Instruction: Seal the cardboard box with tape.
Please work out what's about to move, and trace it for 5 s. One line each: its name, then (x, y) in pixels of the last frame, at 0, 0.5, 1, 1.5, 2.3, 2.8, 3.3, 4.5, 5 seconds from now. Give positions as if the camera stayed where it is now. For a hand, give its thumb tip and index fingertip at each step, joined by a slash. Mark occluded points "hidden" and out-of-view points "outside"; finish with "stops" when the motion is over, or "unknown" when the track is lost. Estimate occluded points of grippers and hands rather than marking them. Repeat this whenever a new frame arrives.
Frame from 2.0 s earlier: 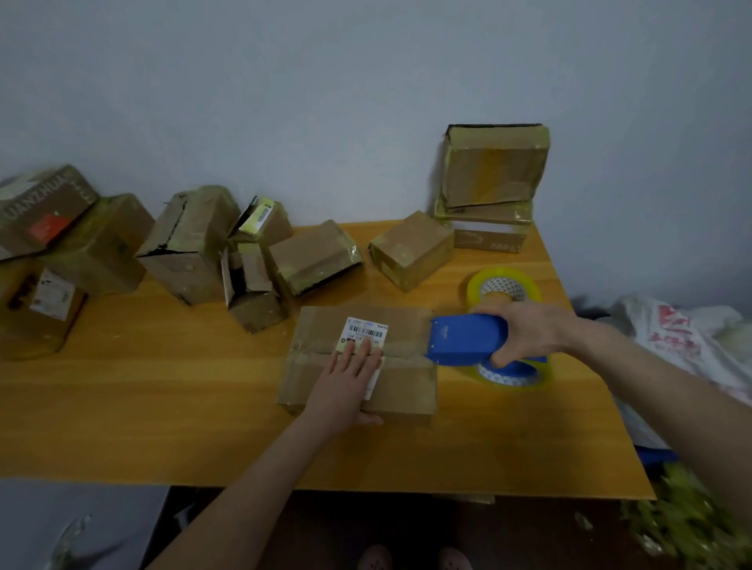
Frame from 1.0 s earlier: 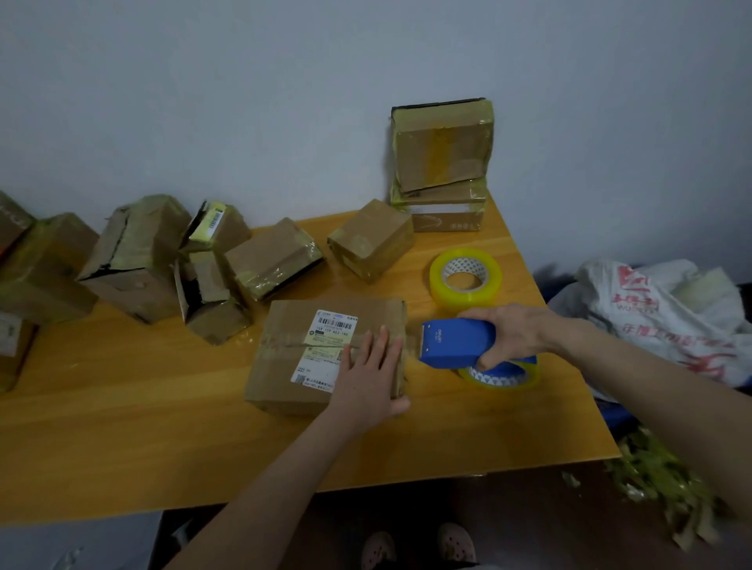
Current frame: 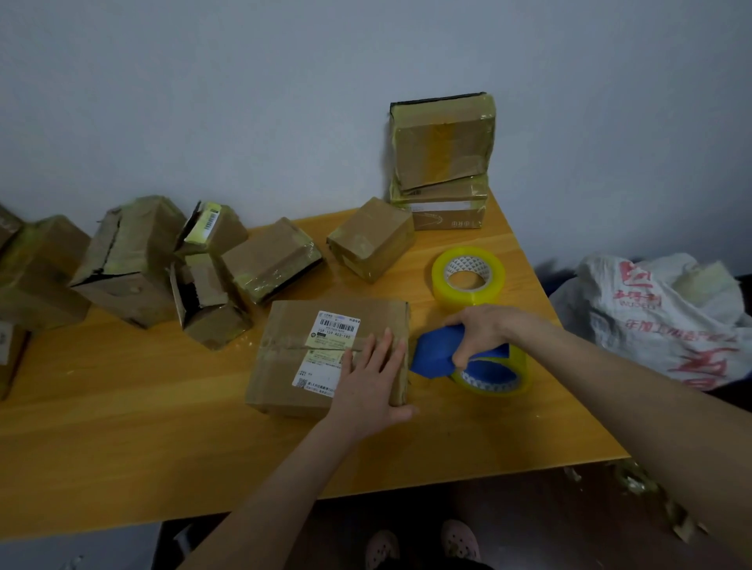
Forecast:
cardboard box with white shipping label: (330, 355) (329, 358) (328, 358) (325, 354) (322, 360) (312, 335) (308, 326) (330, 312) (329, 314)
blue tape dispenser with tape roll: (469, 356) (496, 332) (468, 361) (468, 354) (468, 354) (468, 354) (468, 354) (468, 354) (467, 360)
small plain taped cardboard box: (370, 239) (370, 239) (370, 239) (370, 239) (370, 239) (371, 235) (378, 232) (366, 216) (366, 216)
left hand: (418, 404)/(402, 335) (424, 404)/(411, 336) (377, 355)/(370, 323) (311, 349)/(264, 327) (273, 374)/(249, 371) (340, 407)/(316, 330) (324, 394)/(311, 326) (341, 378)/(331, 320) (351, 371)/(357, 317)
right hand: (455, 369)/(444, 334) (482, 323)/(480, 302) (466, 335)/(472, 342) (361, 354)/(409, 319) (351, 335)/(381, 288) (350, 357)/(385, 339) (338, 350)/(373, 329) (358, 329)/(390, 309) (480, 350)/(482, 347)

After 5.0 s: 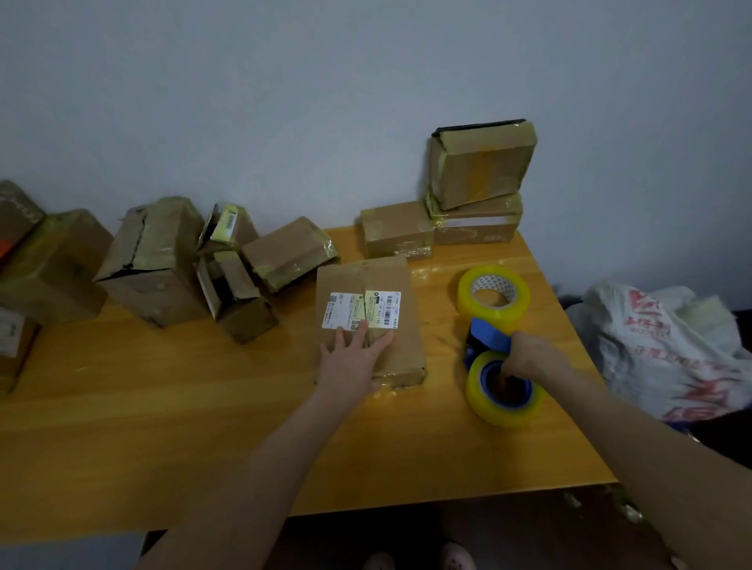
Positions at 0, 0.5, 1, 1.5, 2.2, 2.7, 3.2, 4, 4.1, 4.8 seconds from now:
cardboard box with white shipping label: (369, 322) (362, 326) (354, 337) (354, 337) (354, 337) (354, 337) (354, 337) (354, 337) (354, 337) (365, 333)
blue tape dispenser with tape roll: (501, 375) (479, 367) (442, 296) (387, 317) (457, 358) (487, 360) (481, 359) (477, 367) (475, 368) (485, 374)
left hand: (382, 380)/(390, 327) (371, 386)/(381, 332) (352, 273)/(358, 303) (321, 314)/(325, 320) (289, 366)/(287, 384) (279, 371)/(281, 386) (277, 373)/(280, 389) (295, 379)/(296, 393) (298, 378)/(299, 394) (408, 400)/(420, 355)
right hand: (509, 366)/(512, 363) (489, 368)/(498, 348) (434, 311)/(435, 271) (393, 337)/(377, 289) (462, 372)/(437, 334) (484, 380)/(459, 330) (477, 374)/(453, 328) (478, 384)/(454, 341) (476, 386)/(453, 341) (490, 397)/(470, 356)

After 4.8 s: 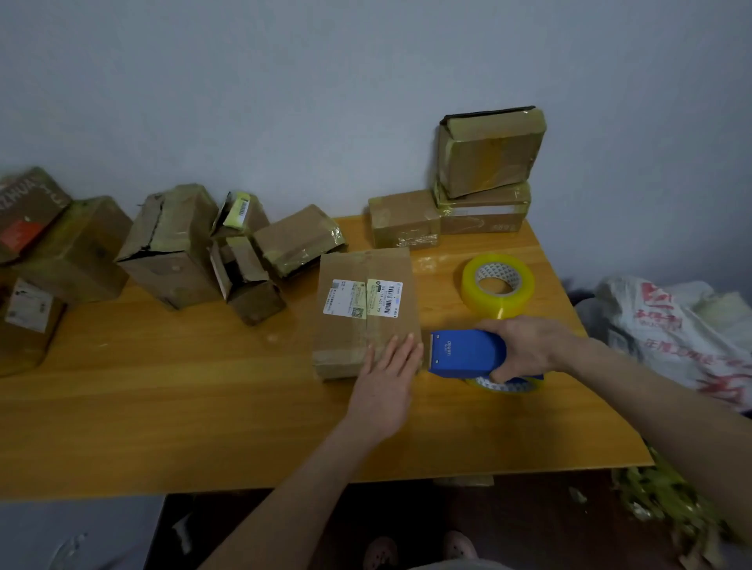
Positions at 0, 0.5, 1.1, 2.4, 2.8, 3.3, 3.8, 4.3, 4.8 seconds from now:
blue tape dispenser with tape roll: (484, 357) (503, 355) (484, 359) (473, 351) (485, 344) stops
left hand: (408, 380)/(420, 337) (405, 383)/(418, 338) (405, 384)/(419, 338) (409, 391)/(422, 342) (317, 350)/(311, 332) (314, 359)/(321, 351) (323, 368)/(315, 356) (360, 364)/(324, 316) (326, 365)/(314, 319)
right hand: (488, 379)/(471, 340) (513, 373)/(483, 330) (487, 375)/(474, 346) (472, 329)/(479, 348) (407, 335)/(421, 331) (396, 347)/(409, 358) (407, 359)/(418, 330) (375, 361)/(400, 320) (402, 358)/(402, 320)

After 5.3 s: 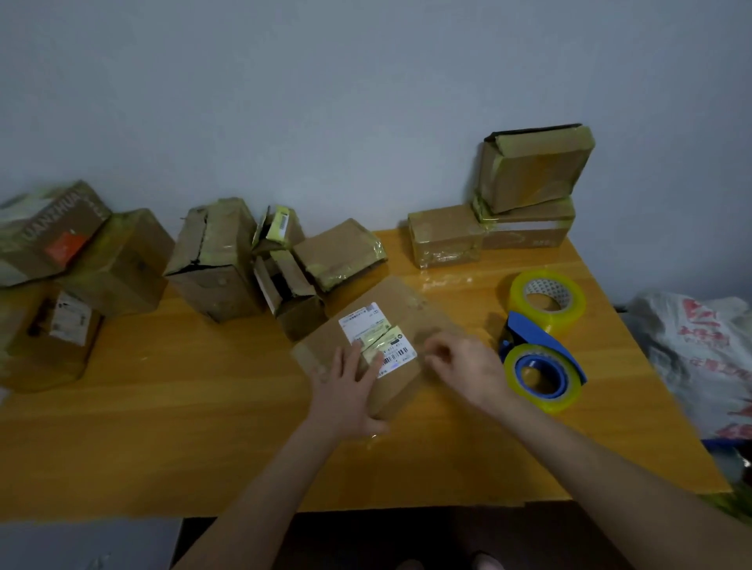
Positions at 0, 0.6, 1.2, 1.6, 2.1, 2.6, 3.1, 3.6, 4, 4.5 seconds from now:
cardboard box with white shipping label: (375, 350) (395, 354) (408, 327) (413, 322) (410, 318) (413, 326) stops
blue tape dispenser with tape roll: (542, 364) (542, 364) (542, 364) (535, 367) (541, 348) (499, 301) (485, 339) (541, 355) (542, 357) (528, 364)
left hand: (391, 424)/(382, 352) (358, 379)/(308, 356) (455, 389)/(452, 325) (452, 381)/(455, 325) (452, 353)/(443, 305) (428, 281)/(436, 304) (361, 331)/(362, 334) (336, 358)/(336, 367) (345, 368)/(342, 373) (354, 367)/(353, 377)
right hand: (427, 354)/(424, 343) (413, 362)/(433, 293) (445, 344)/(459, 340) (539, 368)/(564, 371) (556, 352)/(554, 341) (504, 324)/(494, 283) (490, 363)/(463, 308) (549, 375)/(516, 318) (553, 375)/(518, 329) (538, 384)/(508, 338)

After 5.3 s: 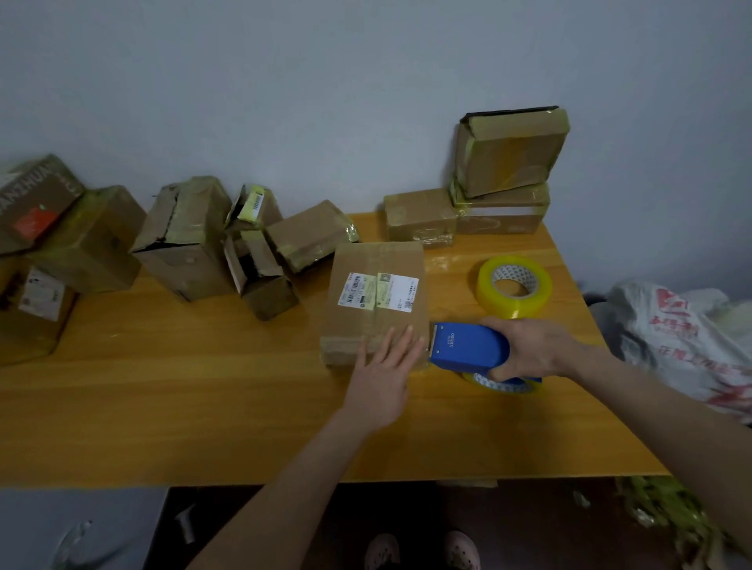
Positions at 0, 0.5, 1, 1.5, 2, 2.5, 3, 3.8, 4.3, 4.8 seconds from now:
blue tape dispenser with tape roll: (485, 354) (511, 352) (486, 347) (499, 350) (478, 348) (494, 344) stops
left hand: (407, 375)/(422, 329) (403, 382)/(419, 333) (402, 382)/(422, 333) (401, 381)/(422, 333) (394, 357)/(392, 322) (322, 338)/(321, 327) (327, 356)/(319, 333) (354, 351)/(324, 305) (356, 349)/(319, 328) (328, 322)/(322, 327)
right hand: (484, 375)/(472, 328) (524, 374)/(495, 330) (481, 361)/(463, 334) (484, 357)/(479, 331) (479, 329)/(488, 338) (405, 332)/(420, 341) (413, 347)/(421, 338) (393, 350)/(406, 312) (384, 346)/(411, 317) (386, 321)/(427, 291)

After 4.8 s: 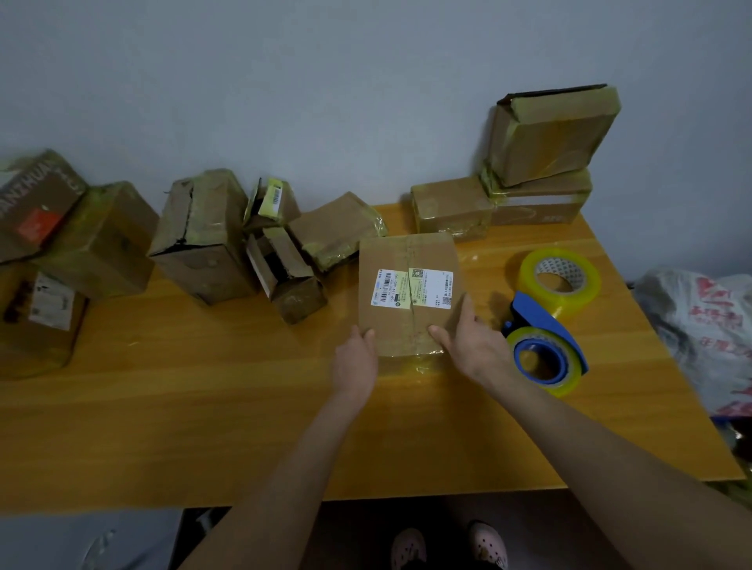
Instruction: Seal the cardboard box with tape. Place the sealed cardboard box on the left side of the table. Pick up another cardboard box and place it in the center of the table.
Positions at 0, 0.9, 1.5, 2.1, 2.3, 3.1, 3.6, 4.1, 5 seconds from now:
cardboard box with white shipping label: (412, 301) (391, 217) (122, 226) (101, 343) (86, 350) (68, 353) stops
small open cardboard box with white label: (286, 275) (286, 275) (286, 275) (286, 275) (286, 275) (280, 275) (327, 279) (371, 284) (425, 314)
small cardboard box with yellow label: (271, 203) (271, 203) (271, 203) (271, 203) (271, 203) (271, 203) (271, 203) (271, 203) (305, 280)
left hand: (368, 326)/(358, 331) (348, 251)/(320, 238) (43, 266)/(30, 277) (14, 353)/(2, 367) (17, 360)/outside (251, 270)/(236, 270) (312, 267)/(305, 283) (347, 279)/(327, 271) (316, 295)/(334, 261)
right hand: (431, 323)/(471, 289) (409, 247)/(442, 246) (136, 247)/(190, 213) (84, 365)/(130, 330) (67, 375)/(109, 342) (278, 260)/(305, 249) (338, 268)/(351, 258) (397, 272)/(408, 266) (431, 330)/(420, 272)

